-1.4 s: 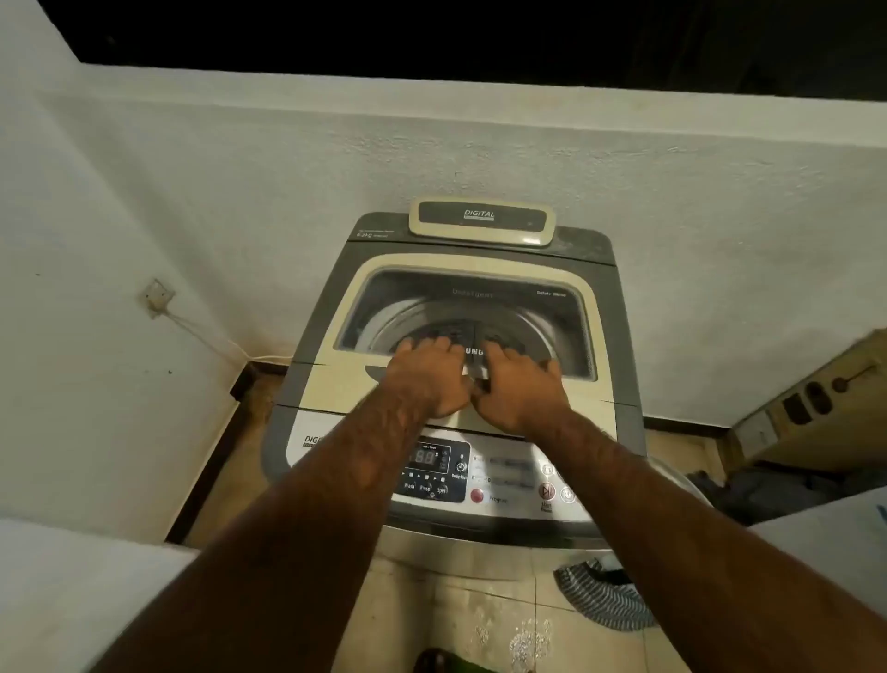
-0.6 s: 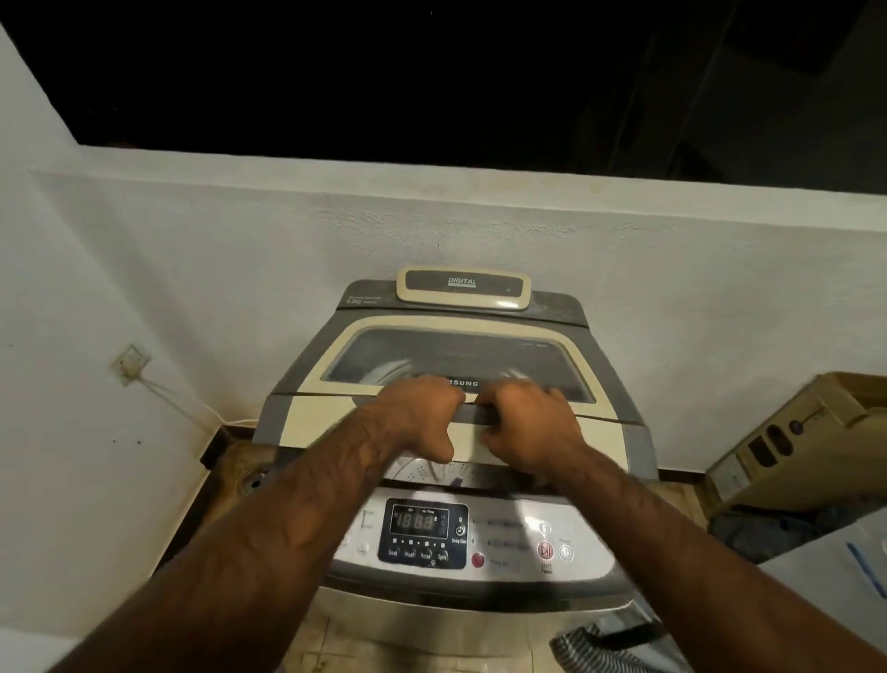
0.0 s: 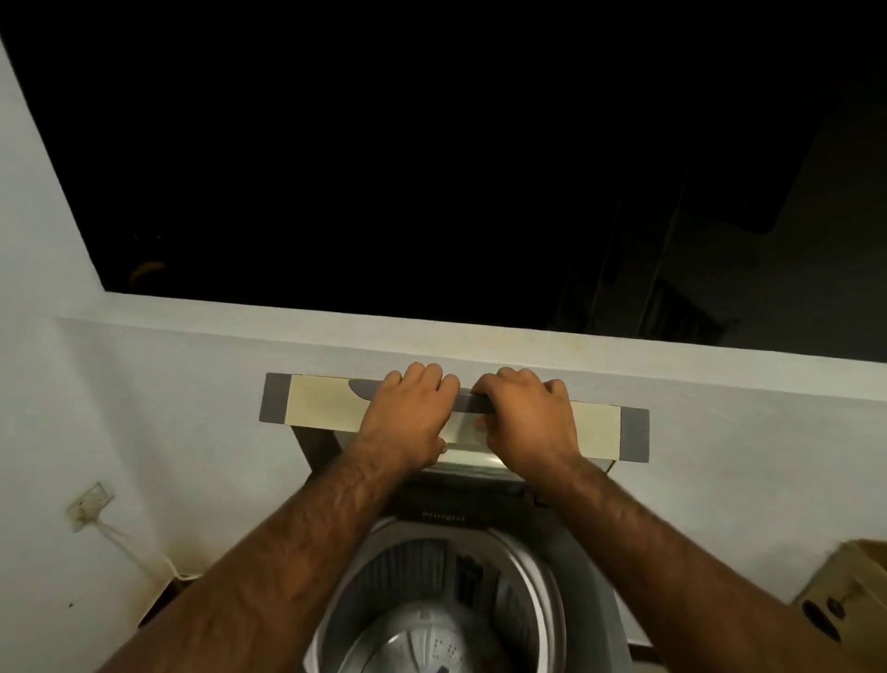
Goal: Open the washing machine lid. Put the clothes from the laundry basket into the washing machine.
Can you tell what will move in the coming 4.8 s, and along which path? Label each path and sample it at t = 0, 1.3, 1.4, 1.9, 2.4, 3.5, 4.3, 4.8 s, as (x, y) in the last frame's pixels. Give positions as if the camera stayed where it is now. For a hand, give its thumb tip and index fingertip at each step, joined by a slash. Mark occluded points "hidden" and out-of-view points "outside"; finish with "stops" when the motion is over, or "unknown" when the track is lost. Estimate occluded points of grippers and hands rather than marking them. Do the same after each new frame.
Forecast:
washing machine lid: (457, 437) (456, 423) (458, 423) (443, 410) (424, 385) stops
left hand: (448, 432)/(453, 382) (440, 402)/(442, 355) (439, 407)/(443, 354) (495, 450)/(503, 383) outside/(840, 666) outside outside outside
right hand: (483, 414)/(475, 385) (487, 408)/(480, 360) (489, 414)/(479, 361) (532, 458)/(531, 384) outside/(865, 644) outside outside unknown

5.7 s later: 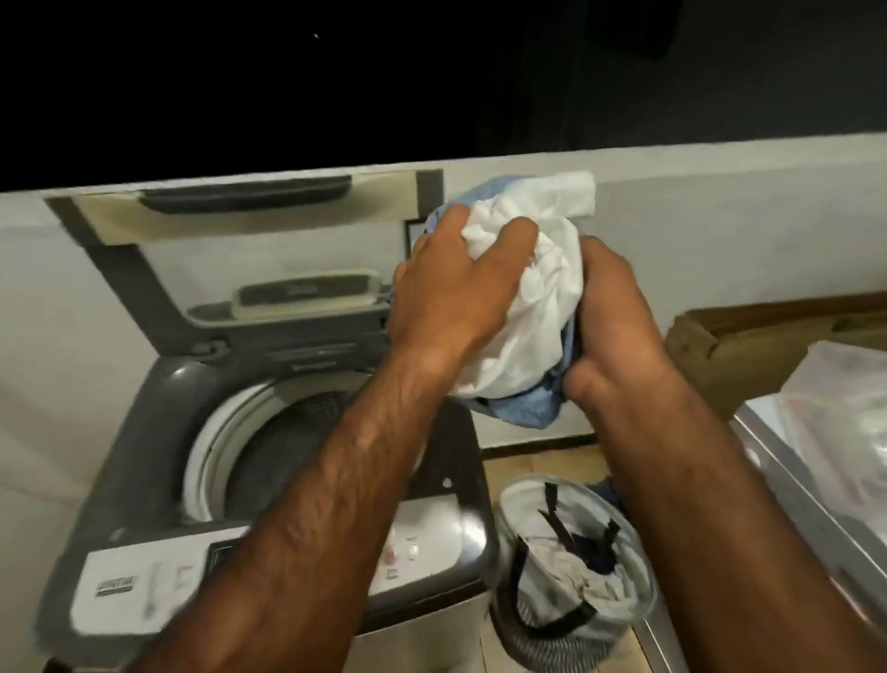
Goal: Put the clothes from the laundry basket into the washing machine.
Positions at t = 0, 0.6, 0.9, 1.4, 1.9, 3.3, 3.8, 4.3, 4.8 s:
white and blue clothes bundle: (513, 298) (185, 317) (272, 393) (309, 453) (338, 479) hidden hidden hidden hidden
cream, light blue and navy clothes bundle: (571, 562) hidden hidden hidden hidden (580, 586) (574, 609) (566, 617) (559, 622)
left hand: (528, 223)/(504, 223) (160, 248)/(193, 263) (241, 338)/(260, 348) (288, 403)/(296, 422) (336, 398)/(351, 398) (575, 567)/(563, 561) (567, 607)/(553, 604) (565, 580)/(561, 595) (549, 594)/(537, 588)
right hand: (552, 240)/(521, 245) (246, 247)/(236, 263) (298, 335)/(299, 352) (318, 405)/(327, 420) (337, 403)/(330, 417) (585, 593)/(593, 560) (586, 624)/(580, 585) (559, 599)/(556, 599) (564, 597)/(560, 602)

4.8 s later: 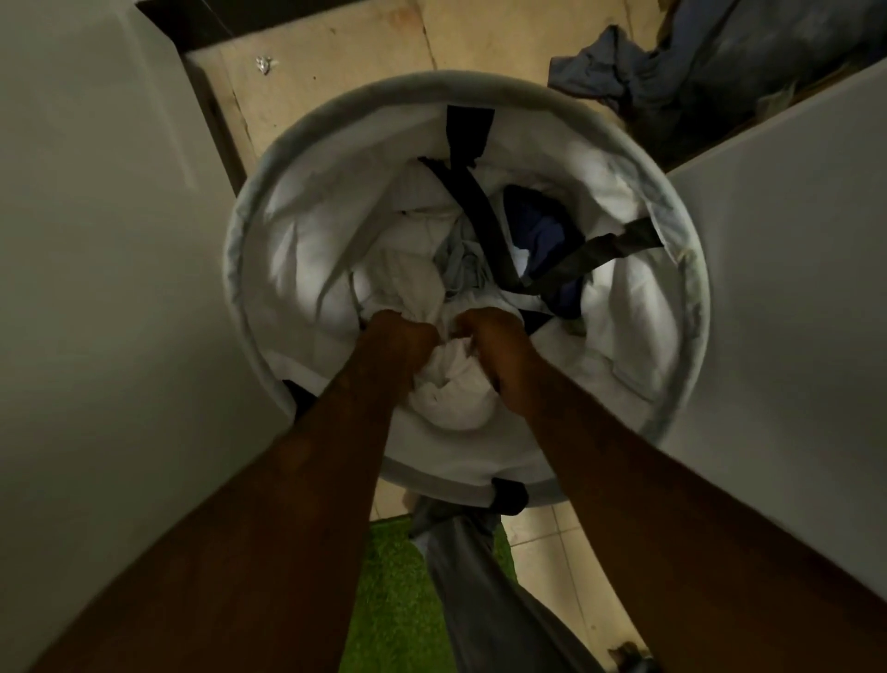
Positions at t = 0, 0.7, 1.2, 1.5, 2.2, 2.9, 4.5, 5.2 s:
cream, light blue and navy clothes bundle: (464, 333) (465, 305) (474, 302) (472, 308) (516, 353) hidden hidden hidden
left hand: (429, 330)/(408, 314) (402, 312)/(392, 310) (425, 299)/(420, 286) (412, 302)/(419, 291) unknown
right hand: (460, 332)/(454, 335) (520, 303)/(519, 232) (497, 275)/(492, 195) (483, 272)/(508, 209) unknown

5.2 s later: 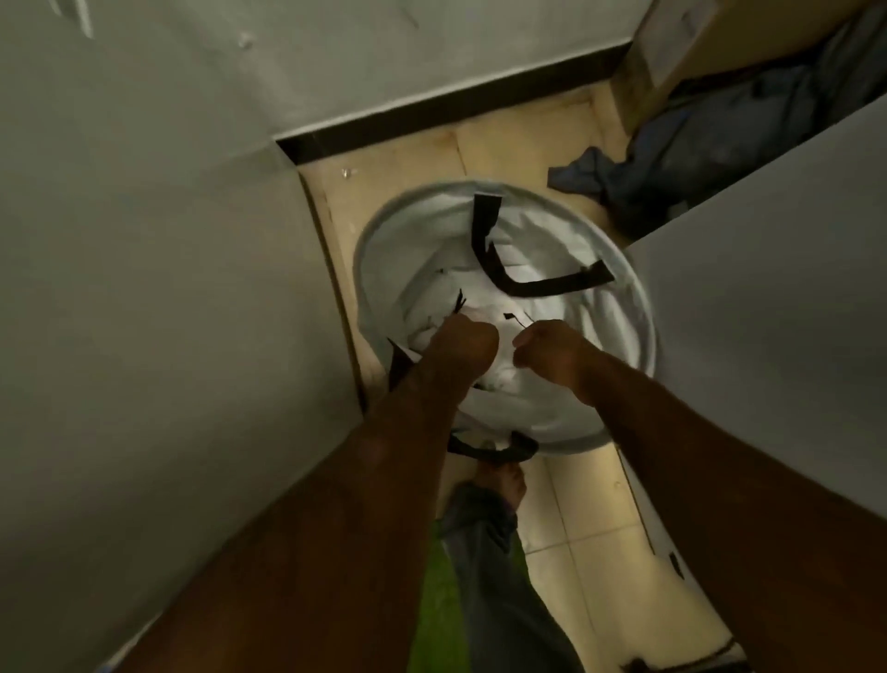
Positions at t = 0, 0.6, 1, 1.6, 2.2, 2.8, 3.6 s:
white and black clothes bundle with drawstring: (488, 333) (471, 346) (462, 357) (479, 370) (511, 358) hidden hidden
left hand: (475, 337)/(471, 342) (461, 346)/(426, 350) (465, 354)/(445, 357) (469, 369)/(467, 364) (504, 361)/(497, 337) unknown
right hand: (523, 362)/(521, 355) (453, 382)/(484, 332) (449, 382)/(476, 350) (482, 389)/(476, 370) (519, 410)/(499, 357) unknown

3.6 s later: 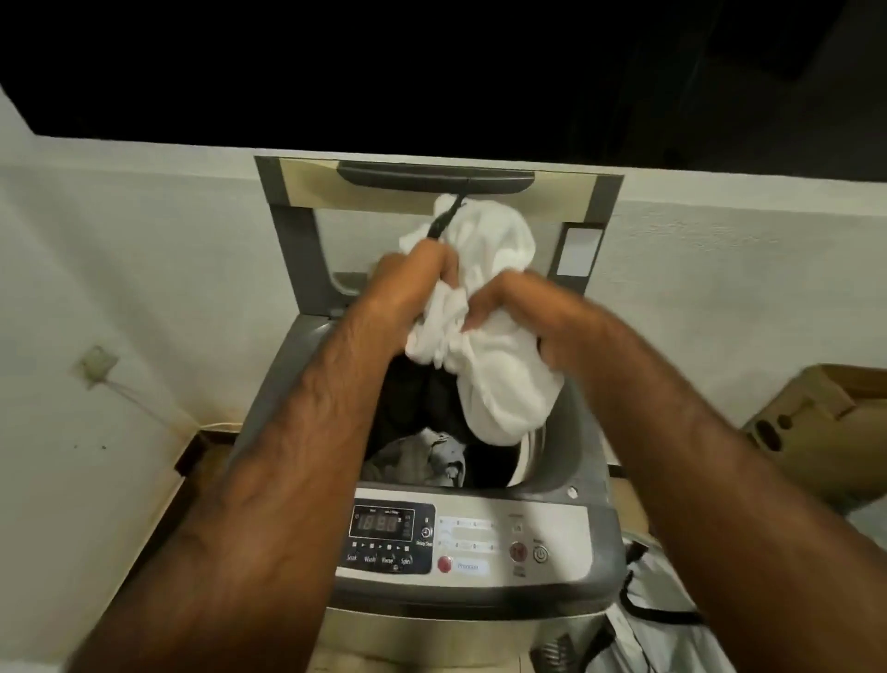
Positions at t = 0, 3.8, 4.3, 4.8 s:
white and black clothes bundle with drawstring: (478, 319) hidden (410, 448) (410, 448)
white garment: hidden (635, 653) (708, 613) (564, 434)
right hand: (467, 323)/(457, 299) (660, 604)/(656, 606) (755, 572)/(753, 559) (585, 390)/(581, 384)

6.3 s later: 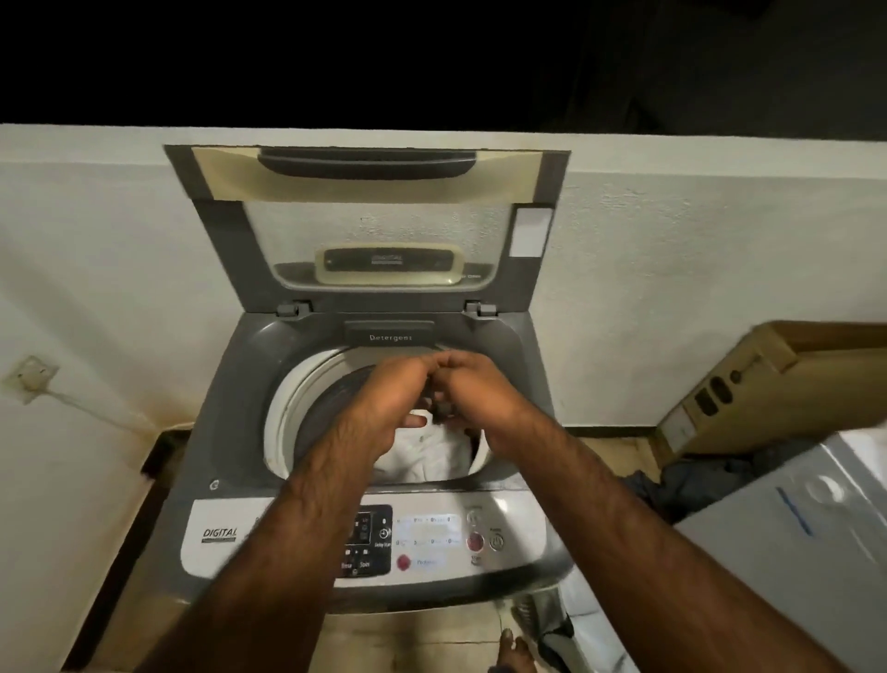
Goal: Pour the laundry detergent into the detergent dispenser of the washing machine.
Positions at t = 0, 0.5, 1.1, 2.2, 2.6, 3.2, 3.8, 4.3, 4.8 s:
white and orange detergent packet: outside outside outside outside outside (775, 393) (545, 434) (407, 455) (419, 488)
left hand: (437, 372)/(461, 380) (862, 471)/(870, 483) outside outside outside (732, 359)/(766, 354) (476, 390)/(537, 380) (314, 443)/(372, 432) (337, 465)/(389, 450)
right hand: (429, 377)/(415, 372) (881, 485)/(852, 467) outside outside outside outside (524, 361)/(539, 367) (409, 359)/(417, 371) (426, 482)/(420, 481)

